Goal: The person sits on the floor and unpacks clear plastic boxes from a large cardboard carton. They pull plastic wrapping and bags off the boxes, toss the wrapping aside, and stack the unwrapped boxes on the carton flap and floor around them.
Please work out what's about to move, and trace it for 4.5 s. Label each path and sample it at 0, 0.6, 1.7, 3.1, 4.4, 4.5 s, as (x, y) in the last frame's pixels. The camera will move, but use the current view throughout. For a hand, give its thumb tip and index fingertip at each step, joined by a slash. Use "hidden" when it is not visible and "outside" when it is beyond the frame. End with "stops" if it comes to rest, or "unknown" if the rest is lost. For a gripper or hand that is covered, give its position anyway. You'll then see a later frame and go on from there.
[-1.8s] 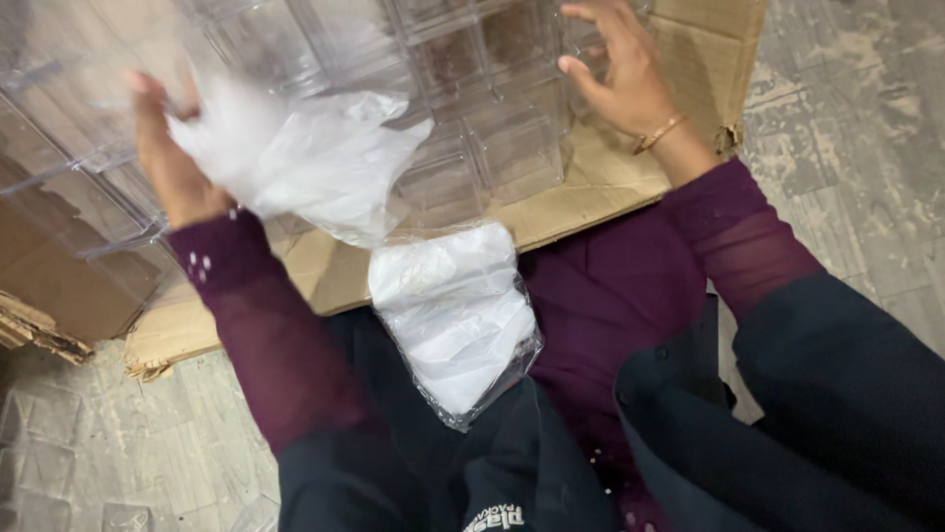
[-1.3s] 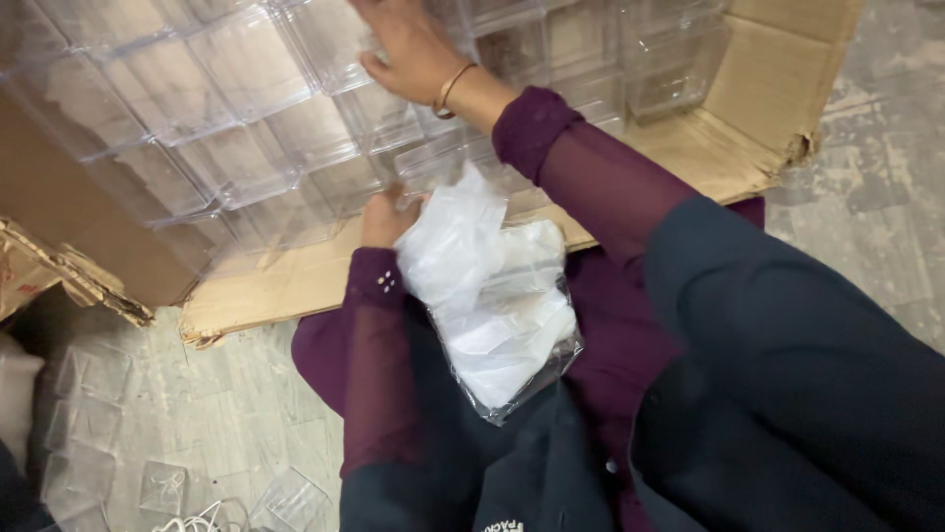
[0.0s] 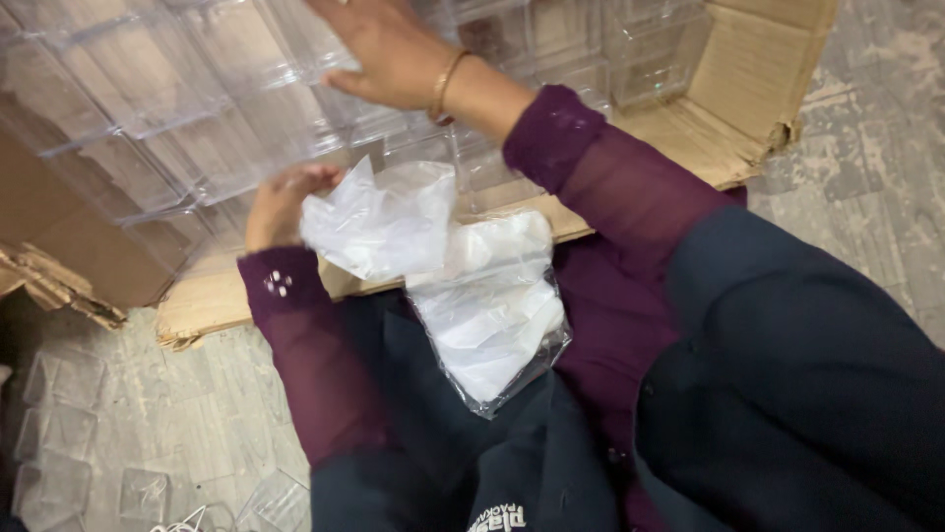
bunch of thin plastic bags: (381, 219) (346, 215) (412, 286) (367, 319) (531, 294) (535, 298)
clear plastic box: hidden hidden hidden (440, 145) (586, 220) (590, 214)
left hand: (314, 172)/(329, 168) (228, 167)/(214, 178) (416, 197)/(386, 180) (300, 222)/(268, 199) (494, 173)/(520, 141) (500, 170)/(529, 141)
right hand: (329, 85)/outside (368, 190)/(342, 159) (590, 169)/(604, 69) (464, 160)/(446, 57) (557, 259)/(593, 98) (557, 268)/(581, 111)

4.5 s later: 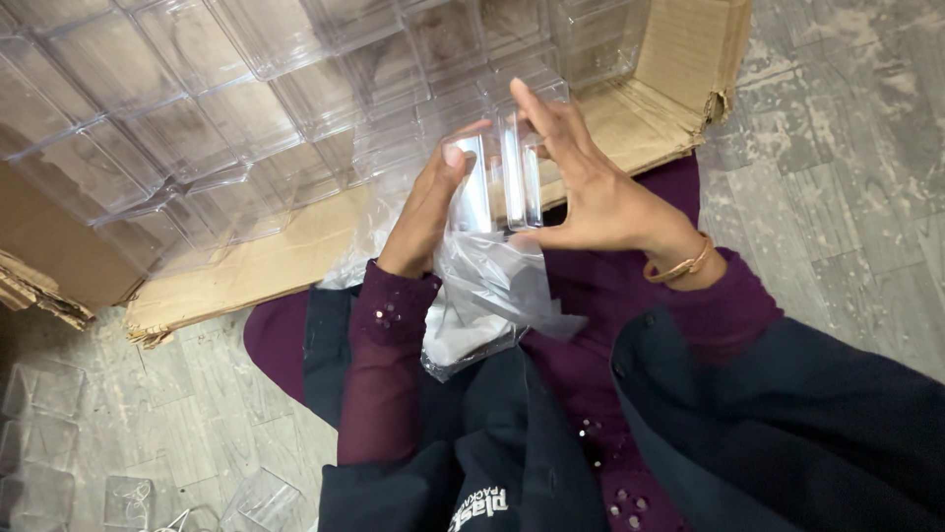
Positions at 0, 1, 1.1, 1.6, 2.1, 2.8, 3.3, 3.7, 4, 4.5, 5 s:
bunch of thin plastic bags: (499, 278) (497, 260) (506, 261) (519, 226) (513, 237) (513, 268) (518, 294) (540, 270) (525, 271) (531, 262) (486, 284)
clear plastic box: (517, 174) (564, 149) (564, 149) (564, 149) (564, 149) (581, 157) (603, 227) (747, 221) (754, 124) hidden hidden
thin clear plastic bag: hidden hidden hidden hidden hidden (561, 171) (580, 228) (734, 215) (748, 124) hidden hidden
left hand: (454, 152)/(485, 127) (473, 157)/(459, 147) (485, 146)/(480, 144) (514, 183)/(511, 153) (521, 175)/(517, 180) (508, 151)/(502, 127) (538, 159)/(535, 157) (560, 169)/(552, 147) (565, 176)/(566, 160) (541, 169)/(547, 166) (485, 175)/(496, 194)
right hand: (517, 246)/(522, 88) (557, 198)/(514, 111) (564, 196)/(534, 106) (568, 178)/(565, 172) (595, 163)/(587, 159) (618, 115)/(596, 88) (630, 159)/(593, 153) (771, 172)/(757, 171) (778, 136)/(770, 141) (562, 190)/(557, 168) (615, 157)/(604, 194)

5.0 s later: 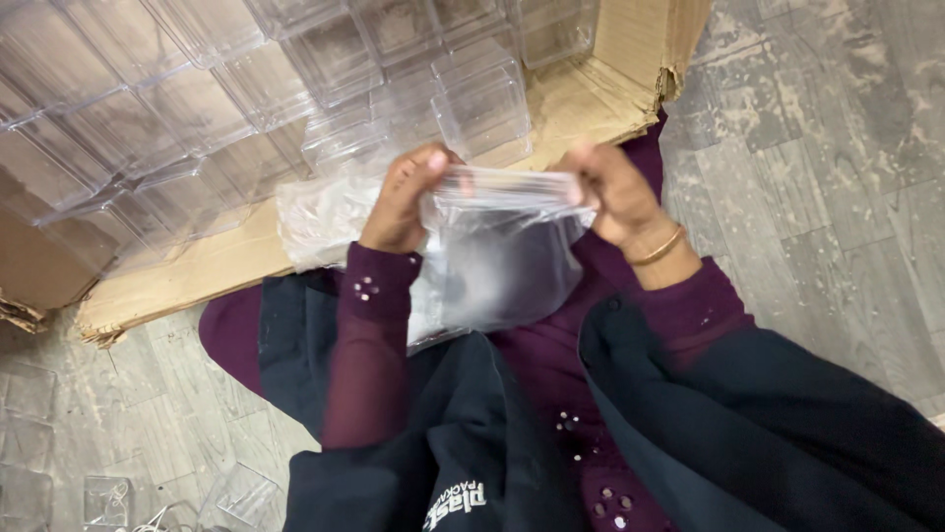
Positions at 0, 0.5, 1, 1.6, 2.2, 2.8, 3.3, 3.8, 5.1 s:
bunch of thin plastic bags: (450, 273) (469, 232) (476, 277) (488, 251) (491, 248) (461, 231) (462, 240) (437, 278) (483, 264)
clear plastic box: (481, 100) (488, 118) (577, 221) (685, 211) hidden hidden hidden hidden hidden
clear plastic box: hidden hidden (484, 91) (484, 91) (484, 91) (484, 91) (484, 91) (484, 91) (577, 276)
thin clear plastic bag: (509, 244) (511, 171) (596, 232) (684, 197) hidden hidden hidden hidden hidden
thin clear plastic bag: hidden hidden hidden hidden hidden hidden hidden (450, 248) (578, 261)
left hand: (444, 162)/(458, 182) (432, 112)/(423, 96) (495, 168)/(504, 160) (524, 133)/(523, 131) (492, 125)/(524, 134) (424, 264)/(431, 218) (435, 168)/(432, 160) (372, 184)/(402, 193) (520, 144)/(519, 145)
right hand: (573, 140)/(565, 178) (525, 78)/(507, 64) (589, 166)/(583, 159) (711, 177)/(699, 185) (561, 189)/(565, 87) (482, 187)/(483, 191) (487, 180)/(488, 188) (486, 167)/(489, 203) (603, 195)/(584, 169)

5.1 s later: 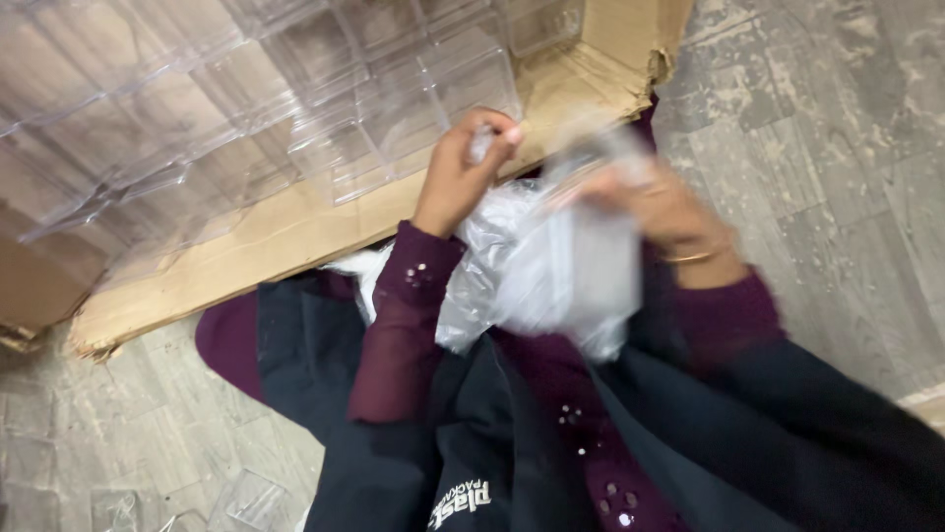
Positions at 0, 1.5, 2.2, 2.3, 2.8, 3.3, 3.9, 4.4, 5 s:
bunch of thin plastic bags: (480, 259) (471, 266) (505, 264) (503, 273) (521, 253) (540, 232) (537, 241) (528, 238) (428, 248)
clear plastic box: (475, 81) (475, 81) (564, 166) (593, 207) (565, 292) (726, 54) hidden hidden hidden
thin clear plastic bag: hidden (503, 229) (593, 184) (621, 232) (554, 272) (722, 61) hidden hidden hidden
left hand: (512, 135)/(511, 136) (433, 136)/(448, 155) (490, 135)/(500, 132) (513, 146)/(521, 146) (601, 131)/(599, 128) (525, 112)/(551, 133) (540, 153)/(538, 123) (511, 135)/(519, 137) (364, 147)/(360, 119)
right hand: (598, 183)/(578, 157) (580, 121)/(572, 149) (612, 116)/(606, 102) (600, 151)/(603, 122) (607, 229)/(567, 227) (786, 79)/(774, 70) (558, 148)/(555, 137) (553, 123)/(541, 120) (442, 88)/(425, 81)

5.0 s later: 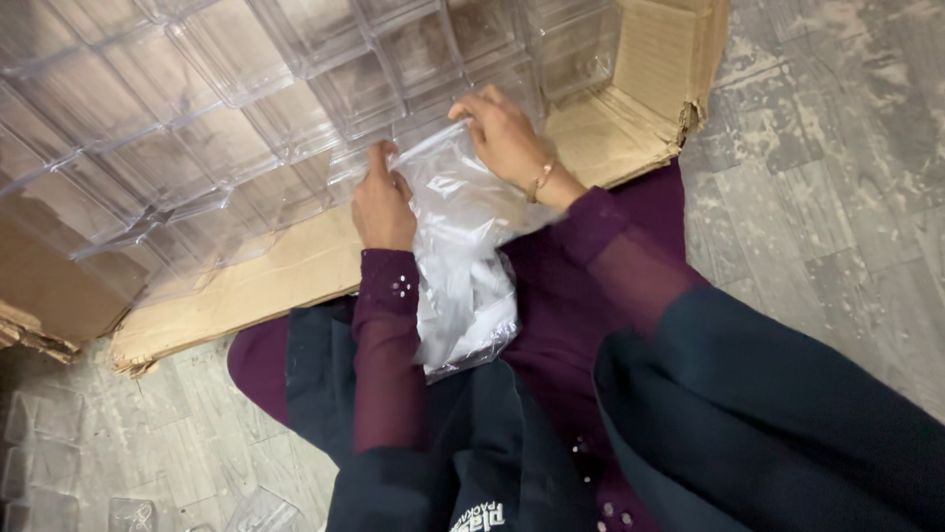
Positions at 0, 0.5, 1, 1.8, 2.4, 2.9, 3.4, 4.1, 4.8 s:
bunch of thin plastic bags: (450, 273) (510, 305) (532, 285) (536, 275) (540, 264) (491, 254) (516, 291) (541, 292) (544, 265)
clear plastic box: (443, 163) (584, 232) (646, 248) hidden hidden hidden hidden hidden hidden
clear plastic box: hidden hidden (496, 114) (496, 114) (496, 114) (500, 125) (588, 191) (634, 324) hidden
thin clear plastic bag: (470, 192) (589, 236) (656, 222) hidden hidden hidden hidden hidden hidden
thin clear plastic bag: hidden hidden hidden hidden hidden (528, 167) (599, 201) (624, 301) hidden
left hand: (394, 175)/(392, 148) (518, 180)/(519, 172) (569, 154)/(570, 154) (537, 144)/(556, 165) (533, 170)/(532, 188) (454, 127)/(447, 112) (518, 150)/(532, 146) (630, 171)/(615, 171) (567, 159)/(587, 153)
right hand: (471, 121)/(456, 114) (608, 182)/(610, 165) (694, 195)/(686, 220) (560, 222)/(572, 180) (577, 170)/(564, 176) (525, 83)/(521, 83) (649, 143)/(643, 136) (646, 254)/(610, 251) (752, 103)/(744, 92)

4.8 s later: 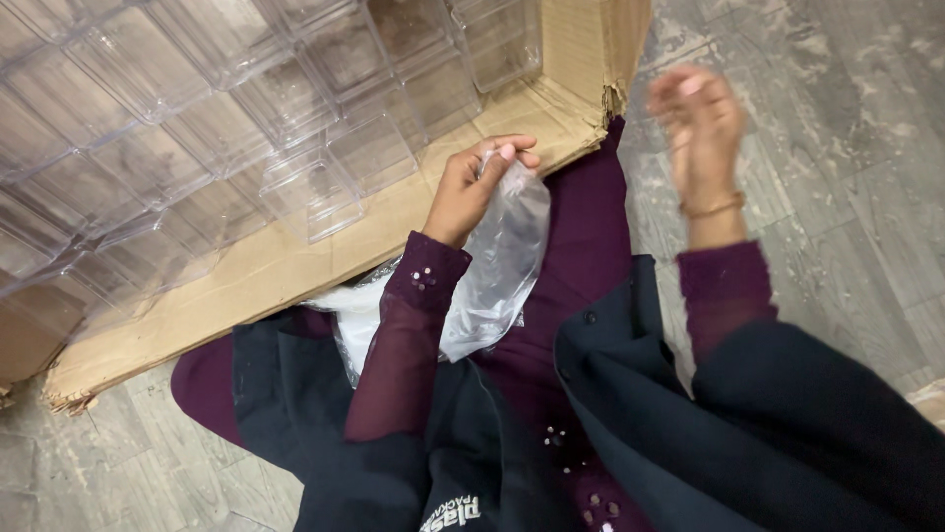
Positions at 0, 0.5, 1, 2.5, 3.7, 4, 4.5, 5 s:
bunch of thin plastic bags: (499, 259) (503, 257) (422, 273) hidden (508, 264) (498, 261) hidden hidden
clear plastic box: (317, 195) (317, 195) (317, 195) (531, 321) hidden hidden hidden hidden
clear plastic box: hidden hidden hidden (373, 143) (373, 143) (373, 143) (385, 152) (540, 256)
thin clear plastic bag: hidden hidden (454, 234) (526, 295) hidden hidden hidden hidden
thin clear plastic bag: hidden hidden hidden hidden hidden hidden (416, 184) (538, 252)
left hand: (510, 151)/(530, 143) (504, 163)/(511, 160) (368, 192)/(364, 207) (533, 144)/(535, 165) (493, 185)/(496, 155) (444, 176)/(459, 188) (343, 156)/(340, 135) (474, 176)/(481, 177)
right hand: (684, 83)/(677, 72) (538, 170)/(530, 167) (495, 143)/(477, 134) (556, 246)/(527, 229) (543, 184)/(538, 176) (530, 158)/(520, 183) (402, 96)/(394, 90) (586, 161)/(580, 152)

